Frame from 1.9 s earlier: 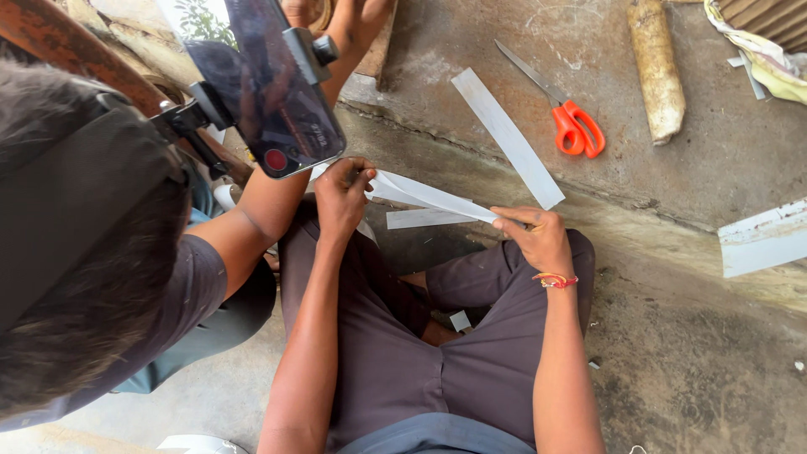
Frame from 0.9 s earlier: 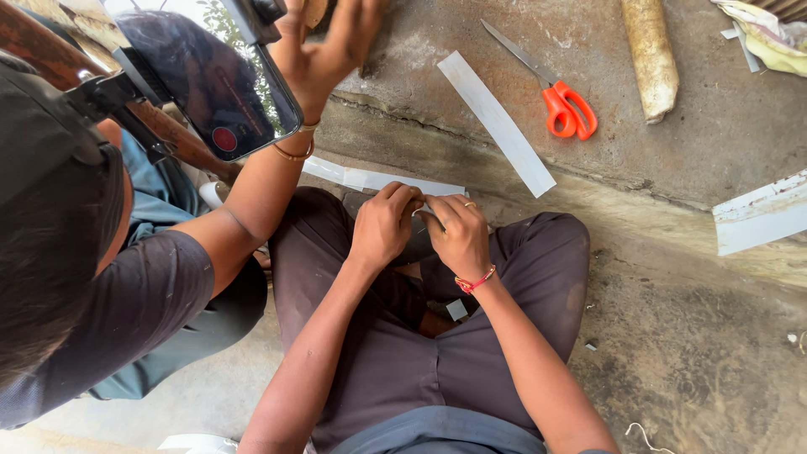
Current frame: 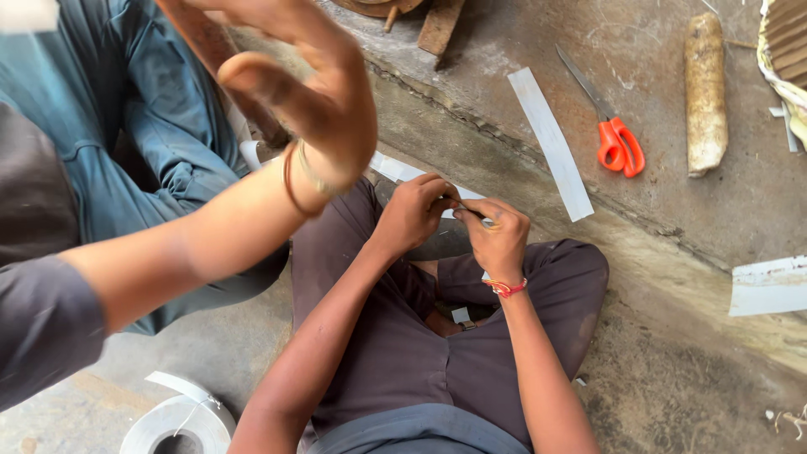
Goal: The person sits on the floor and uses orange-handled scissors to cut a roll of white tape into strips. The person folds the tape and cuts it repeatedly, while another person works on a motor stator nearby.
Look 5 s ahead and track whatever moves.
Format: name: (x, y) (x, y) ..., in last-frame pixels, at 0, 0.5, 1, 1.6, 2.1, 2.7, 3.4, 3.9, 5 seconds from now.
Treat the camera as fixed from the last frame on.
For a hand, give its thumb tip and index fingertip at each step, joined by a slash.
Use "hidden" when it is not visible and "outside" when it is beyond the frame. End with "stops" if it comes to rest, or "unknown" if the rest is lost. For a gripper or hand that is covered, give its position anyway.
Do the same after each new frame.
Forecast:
white tape strip: (456, 212) (453, 224) (456, 231) (452, 229) (450, 232) (447, 231) (445, 225) (445, 221) (443, 205)
left hand: (454, 201)/(454, 194) (442, 210)/(443, 200) (448, 211)/(443, 204) (442, 209)/(439, 201) (438, 216)/(436, 205) (437, 211)/(434, 205) (429, 206)/(430, 201) (428, 203)/(428, 200) (404, 160)/(392, 163)
right hand: (460, 209)/(464, 202) (450, 214)/(456, 204) (452, 219)/(460, 207) (441, 220)/(449, 207) (441, 220)/(449, 209) (439, 220)/(448, 211) (441, 220)/(447, 207) (438, 218)/(445, 205) (469, 214)/(469, 203)

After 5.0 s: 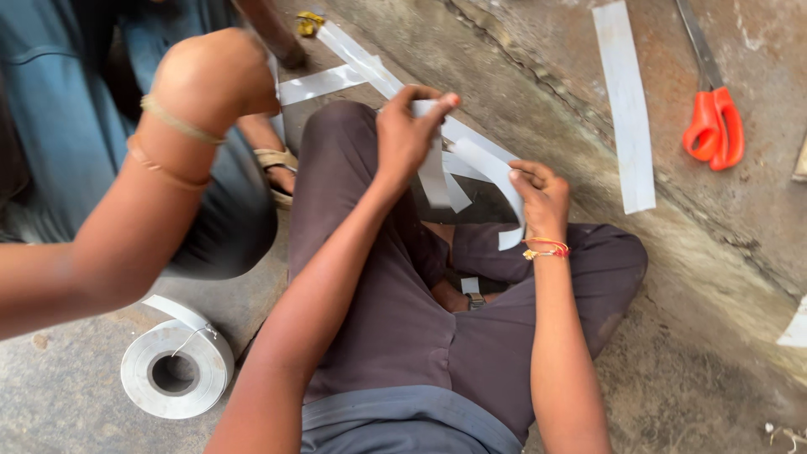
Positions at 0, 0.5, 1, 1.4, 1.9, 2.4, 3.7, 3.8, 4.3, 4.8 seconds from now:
white tape strip: (485, 161) (461, 158) (464, 164) (461, 163) (448, 154) (411, 138) (400, 139) (393, 144) (430, 123) (487, 134)
left hand: (455, 101)/(439, 102) (447, 110)/(438, 113) (461, 125)/(446, 129) (447, 136)/(447, 124) (409, 101)/(422, 85) (346, 96)/(340, 74) (328, 90)/(314, 69) (326, 90)/(313, 72) (309, 105)/(297, 94) (293, 117)/(288, 110)
right hand: (510, 175)/(512, 163) (485, 185)/(489, 165) (480, 180)/(482, 166) (479, 178)/(482, 164) (466, 178)/(470, 182) (479, 180)/(482, 170) (463, 201)/(469, 174) (453, 208)/(456, 186) (485, 177)/(492, 154) (531, 169)/(541, 151)

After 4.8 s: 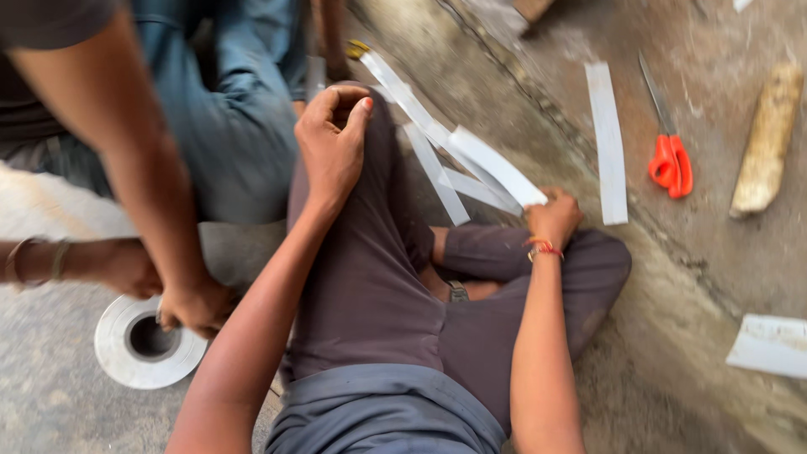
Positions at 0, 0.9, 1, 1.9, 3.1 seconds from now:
white tape strip: (498, 168) (490, 154) (490, 149) (512, 177) (473, 172)
white tape strip: (435, 174) (442, 173) (443, 171) (454, 107) (167, 141)
left hand: (365, 100)/(362, 93) (444, 158)/(427, 122) (446, 159)/(422, 122) (444, 106)/(433, 87) (113, 144)/(73, 113)
right hand: (532, 205)/(542, 191) (522, 196)/(533, 186) (520, 197)/(533, 186) (527, 197)/(534, 187) (504, 215)/(513, 204)

